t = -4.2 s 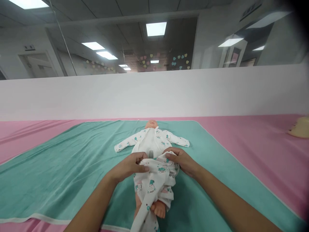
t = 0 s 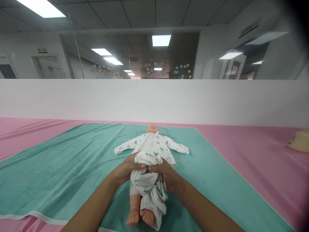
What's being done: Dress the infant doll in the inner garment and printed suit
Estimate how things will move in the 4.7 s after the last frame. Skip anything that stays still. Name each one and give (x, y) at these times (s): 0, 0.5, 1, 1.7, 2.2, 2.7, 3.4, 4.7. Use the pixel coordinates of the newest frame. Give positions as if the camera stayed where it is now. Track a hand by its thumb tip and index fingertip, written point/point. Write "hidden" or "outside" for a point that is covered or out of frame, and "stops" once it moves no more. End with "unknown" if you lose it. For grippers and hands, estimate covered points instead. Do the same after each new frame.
white printed baby pants: (151, 184) (153, 181) (157, 192) (136, 215) (141, 221) (145, 221) (142, 208) (143, 196)
infant doll in printed jacket: (151, 148) (151, 148) (151, 148) (150, 153) (150, 154) (150, 155) (149, 155) (148, 150)
left hand: (146, 166)/(151, 156) (149, 170)/(151, 150) (154, 176)/(155, 163) (141, 223)/(139, 220) outside/(142, 226) unknown
right hand: (148, 169)/(145, 163) (150, 166)/(155, 175) (153, 183)/(148, 176) (131, 205)/(137, 179) (141, 218)/(138, 189) (142, 214)/(138, 193) (141, 208)/(136, 195) (144, 166)/(138, 174)

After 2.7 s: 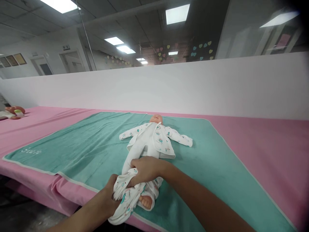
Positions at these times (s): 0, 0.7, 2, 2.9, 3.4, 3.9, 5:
white printed baby pants: (132, 195) (131, 185) (132, 176) (137, 169) stops
infant doll in printed jacket: (150, 143) (147, 142) (145, 137) stops
right hand: (129, 189)/(131, 173) (128, 184)/(126, 174) (134, 151)/(129, 157) (145, 147)/(144, 141) (142, 149)/(143, 142) (145, 148)/(145, 142) (143, 151)/(143, 151)

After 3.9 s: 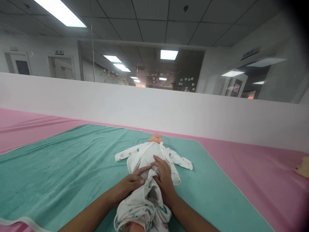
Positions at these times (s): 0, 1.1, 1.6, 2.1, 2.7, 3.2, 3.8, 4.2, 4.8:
white printed baby pants: (144, 203) (143, 204) (144, 204) (143, 205) (148, 189) (150, 192) (149, 193) (154, 189) (155, 188)
infant doll in printed jacket: (150, 160) (150, 160) (150, 160) (150, 160) (150, 160) (150, 160) (150, 160) (156, 156) (157, 156)
left hand: (146, 181)/(145, 191) (140, 173)/(137, 173) (140, 168)/(141, 159) unknown
right hand: (153, 174)/(151, 165) (150, 177)/(151, 177) (148, 176)/(153, 177) (150, 179)/(156, 180) (163, 161)/(160, 162) (168, 161)/(168, 162) (166, 160)/(166, 153) unknown

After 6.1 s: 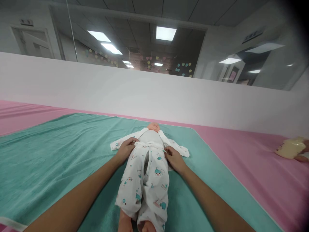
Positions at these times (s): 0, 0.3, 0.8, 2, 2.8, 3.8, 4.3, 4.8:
white printed baby pants: (146, 180) (146, 180) (147, 175) (149, 174) (150, 170) (146, 175) (148, 177) (148, 180)
left hand: (136, 147)/(139, 144) (143, 147)/(143, 148) (146, 138)/(144, 137) (138, 153)/(143, 149) (140, 148)/(143, 146) unknown
right hand: (164, 153)/(163, 154) (164, 149)/(160, 149) (163, 143)/(163, 146) (164, 158)/(159, 149) (164, 151)/(163, 149) (164, 154)/(163, 152) (167, 146)/(167, 148) (164, 145)/(166, 144)

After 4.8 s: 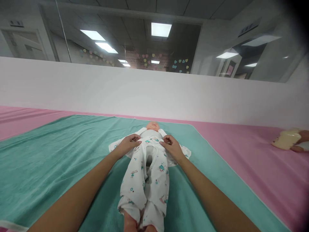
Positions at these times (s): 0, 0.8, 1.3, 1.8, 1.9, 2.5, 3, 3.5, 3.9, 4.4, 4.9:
white printed baby pants: (147, 177) (147, 180) (148, 179) (149, 177) (149, 173) (152, 171) (150, 166) (151, 163) (150, 168) stops
left hand: (141, 142)/(140, 142) (144, 143)/(146, 142) (147, 143)/(148, 144) (147, 139)/(148, 138) (147, 134)/(146, 135) (145, 133)/(146, 133) (145, 133)/(144, 134) (144, 131)/(142, 133) (140, 136)/(140, 138) (140, 137)/(138, 143) (137, 133)/(135, 141)
right hand: (162, 142)/(163, 141) (156, 145)/(158, 144) (154, 146)/(150, 142) (158, 139)/(157, 138) (158, 136)/(158, 137) (158, 135)/(162, 136) (158, 134)/(156, 134) (158, 131)/(160, 134) (161, 140)/(160, 139) (162, 141)/(164, 145) (166, 138)/(169, 144)

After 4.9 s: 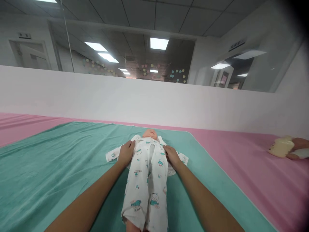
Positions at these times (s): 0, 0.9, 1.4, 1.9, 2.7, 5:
left hand: (134, 141)/(133, 149) (140, 142)/(141, 144) (138, 140)/(137, 144) (137, 148)/(136, 151) (141, 152)/(139, 152) unknown
right hand: (164, 146)/(167, 152) (159, 142)/(162, 148) (160, 142)/(163, 148) (162, 154)/(163, 156) (159, 151)/(160, 152) (157, 150)/(156, 152)

